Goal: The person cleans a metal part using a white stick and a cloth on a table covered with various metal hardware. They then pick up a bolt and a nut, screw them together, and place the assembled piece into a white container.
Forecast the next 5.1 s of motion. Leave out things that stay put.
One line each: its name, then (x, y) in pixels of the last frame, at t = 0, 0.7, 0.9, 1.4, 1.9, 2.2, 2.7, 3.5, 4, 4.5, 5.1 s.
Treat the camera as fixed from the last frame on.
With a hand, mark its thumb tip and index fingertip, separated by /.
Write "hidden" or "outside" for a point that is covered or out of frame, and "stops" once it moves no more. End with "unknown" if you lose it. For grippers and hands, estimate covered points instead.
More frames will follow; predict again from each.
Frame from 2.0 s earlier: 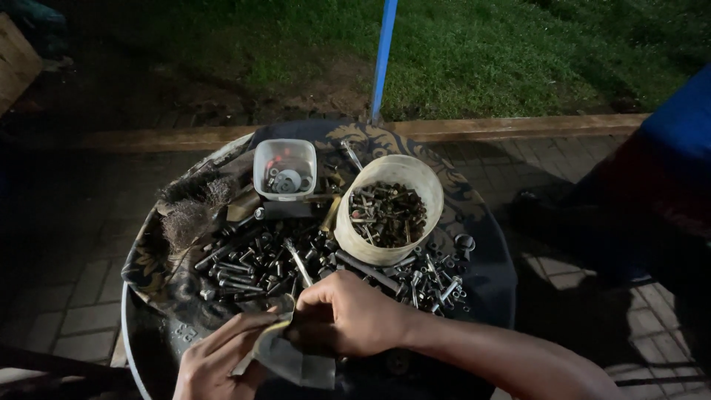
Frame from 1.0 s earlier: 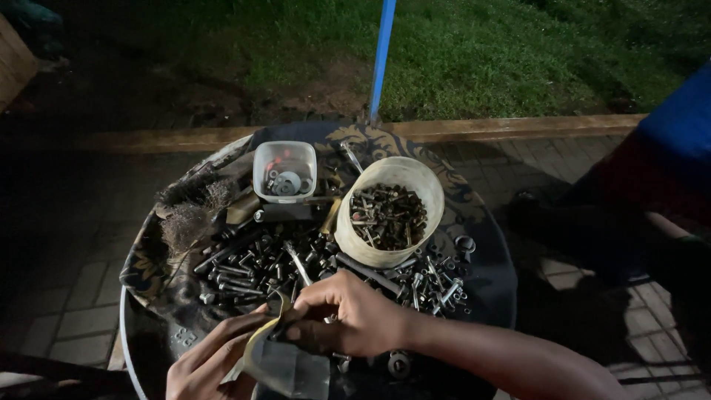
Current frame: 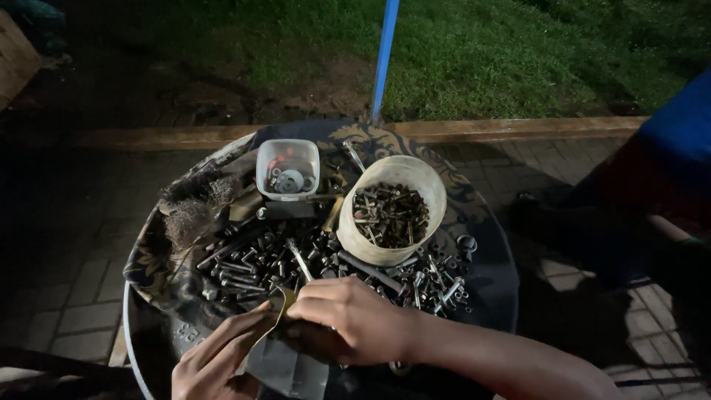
grey sandpaper sheet: (284, 356) (287, 354) (286, 355) (283, 363) (286, 370) (291, 370) (279, 369) (267, 361) (283, 374) (283, 358) (260, 347)
left hand: (245, 355)/(280, 325) (251, 343)/(279, 324) (262, 343)/(282, 320) (271, 344)/(278, 319) (267, 349)/(280, 330) (280, 357)/(283, 340) (274, 350)/(284, 338) (243, 351)/(257, 338) (263, 364)/(280, 343) (262, 340)/(272, 323) (205, 309)/(211, 305)
right hand: (300, 350)/(292, 318) (292, 336)/(289, 324) (296, 337)/(298, 322) (286, 337)/(288, 332) (283, 339)/(305, 338) (282, 344)/(299, 345) (300, 329)/(308, 338) (300, 348)/(316, 336) (291, 349)/(285, 331) (315, 291)/(318, 322) (318, 294)/(317, 310)

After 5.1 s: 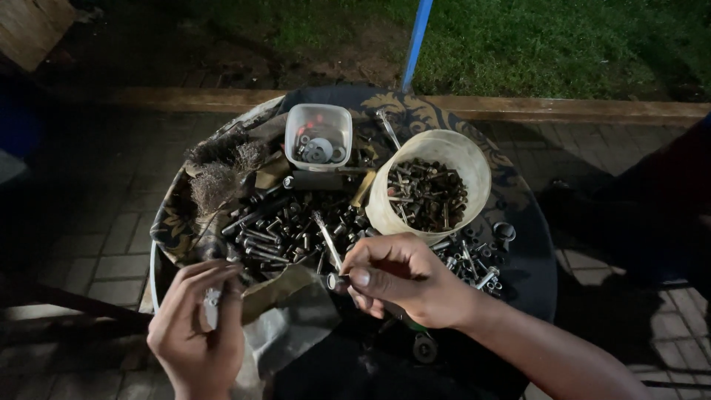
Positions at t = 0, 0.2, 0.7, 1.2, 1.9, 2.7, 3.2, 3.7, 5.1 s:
grey sandpaper sheet: (284, 320) (288, 319) (285, 321) (299, 339) (301, 349) (319, 316) (308, 312) stops
shiny-headed metal bolt: (338, 282) (336, 281) (328, 278) (322, 297) (319, 297) (313, 301) (310, 303) (294, 321) hidden
left hand: (230, 277)/(237, 273) (267, 287)/(268, 283) (302, 306)/(300, 290) (320, 313)/(314, 299) (310, 314)/(314, 301) (307, 310)/(299, 304) (313, 308)/(312, 298) (298, 332)/(285, 324) (353, 285)/(347, 253)
right hand: (351, 274)/(347, 289) (348, 278)/(345, 286) (333, 286)/(334, 278) (323, 302)/(319, 294) (323, 303)/(325, 298) (352, 274)/(361, 274) (393, 181)/(431, 192) (394, 192)/(399, 186) (401, 207)/(404, 201)

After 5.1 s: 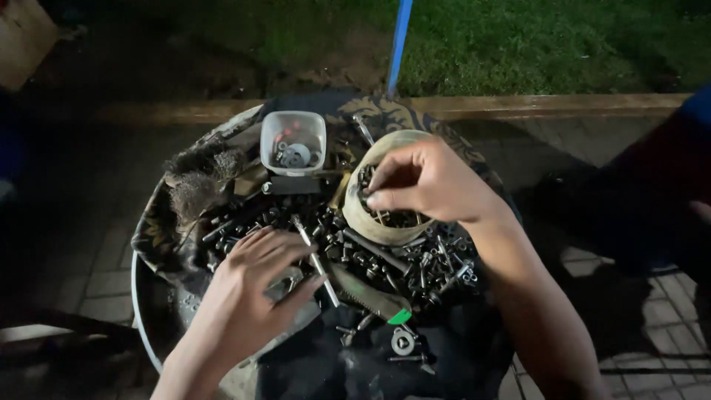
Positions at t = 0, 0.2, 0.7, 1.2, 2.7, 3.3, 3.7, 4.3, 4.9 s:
shiny-headed metal bolt: hidden (333, 227) (311, 255) (311, 257) (300, 239) (299, 240) (305, 249) (304, 251) (310, 240)
small dark metal nut: (366, 197) (348, 225) (335, 247) (339, 248) hidden (318, 235) (313, 235) (314, 242) (318, 237)
left hand: (324, 281)/(318, 250) (344, 252)/(343, 230) (320, 265)/(330, 242) (320, 267)/(327, 249) (297, 246)/(290, 243) (299, 246)/(293, 236) (303, 251)/(301, 240) (299, 255)/(300, 237) (305, 250)/(301, 223)
right hand: (368, 203)/(371, 198) (353, 242)/(353, 228) (336, 265)/(346, 243) (336, 259)/(348, 245) (318, 256)/(319, 241) (310, 256)/(321, 248) (315, 251)/(317, 250) (317, 251)/(320, 251) (320, 241)/(322, 237)

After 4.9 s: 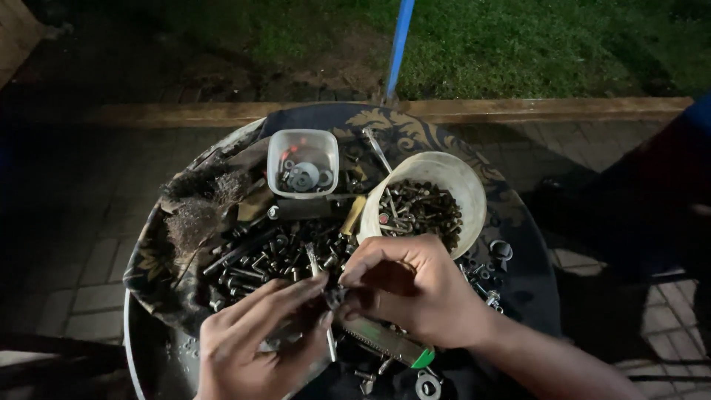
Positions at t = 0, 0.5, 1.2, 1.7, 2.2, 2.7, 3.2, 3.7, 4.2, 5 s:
shiny-headed metal bolt: (333, 298) (333, 303) (333, 306) (335, 314) (330, 315) (333, 305) (332, 303) (330, 302) (337, 301) (348, 310)
small dark metal nut: (342, 292) (343, 297) (344, 304) (346, 311) (343, 287) (340, 296) (344, 297) (343, 301) (349, 302) (360, 305)
left hand: (328, 310)/(324, 280) (328, 322)/(329, 299) (330, 323)/(332, 315) (331, 329)/(333, 319) (327, 322)/(329, 317) (326, 318)/(324, 301) (311, 328)/(322, 312) (318, 315)/(319, 302) (322, 316)/(327, 302) (337, 324)/(340, 309)
right hand: (344, 297)/(347, 292) (354, 305)/(350, 298) (365, 305)/(358, 305) (346, 323)/(358, 319) (356, 295)/(349, 279) (353, 308)/(346, 302) (343, 310)/(351, 305) (351, 304)/(355, 306) (348, 317)/(361, 306) (377, 301)/(374, 301)

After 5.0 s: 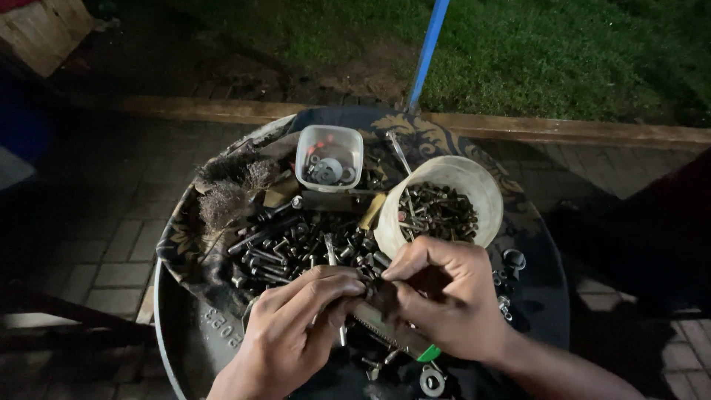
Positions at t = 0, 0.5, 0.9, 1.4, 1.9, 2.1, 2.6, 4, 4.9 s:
shiny-headed metal bolt: (367, 289) (372, 293) (371, 292) (373, 295) (374, 295) (376, 297) (358, 287) (364, 297) (367, 304)
small dark metal nut: (377, 287) (382, 293) (380, 295) (383, 297) (384, 295) (385, 299) (369, 288) (375, 303) (376, 309)
left hand: (355, 299)/(359, 285) (353, 308)/(361, 293) (352, 303)/(361, 289) (360, 306)/(364, 288) (348, 304)/(364, 291) (361, 309)/(365, 292) (353, 303)/(349, 292) (356, 315)/(359, 301) (359, 325)/(362, 313)
right hand: (393, 284)/(391, 285) (398, 288)/(399, 293) (383, 305)/(402, 302) (390, 294)/(400, 299) (396, 287)/(397, 291) (385, 298)/(398, 300) (384, 290)/(379, 285) (388, 307)/(384, 304) (388, 315)/(392, 308)

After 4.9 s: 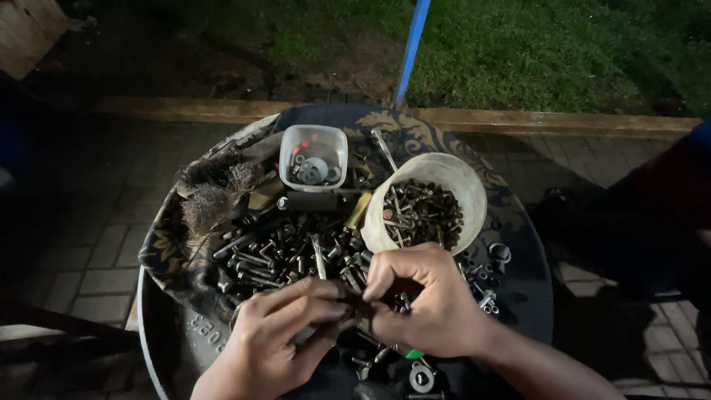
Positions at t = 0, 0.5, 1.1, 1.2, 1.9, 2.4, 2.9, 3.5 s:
small dark metal nut: (363, 308) (365, 306) (362, 307) (362, 306) (364, 305) (354, 290) (352, 296) (356, 298)
left hand: (346, 325)/(349, 313) (345, 317)/(346, 308) (343, 319)/(344, 307) (344, 316)/(345, 306) (346, 318)/(345, 305) (347, 314)/(340, 300) (333, 311)/(345, 300) (335, 303)/(343, 296)
right hand: (376, 313)/(378, 307) (367, 310)/(379, 307) (367, 314)/(373, 312) (364, 305)/(372, 307) (375, 311)/(374, 308) (362, 286)/(358, 278) (357, 310)/(362, 304) (344, 311)/(371, 313)

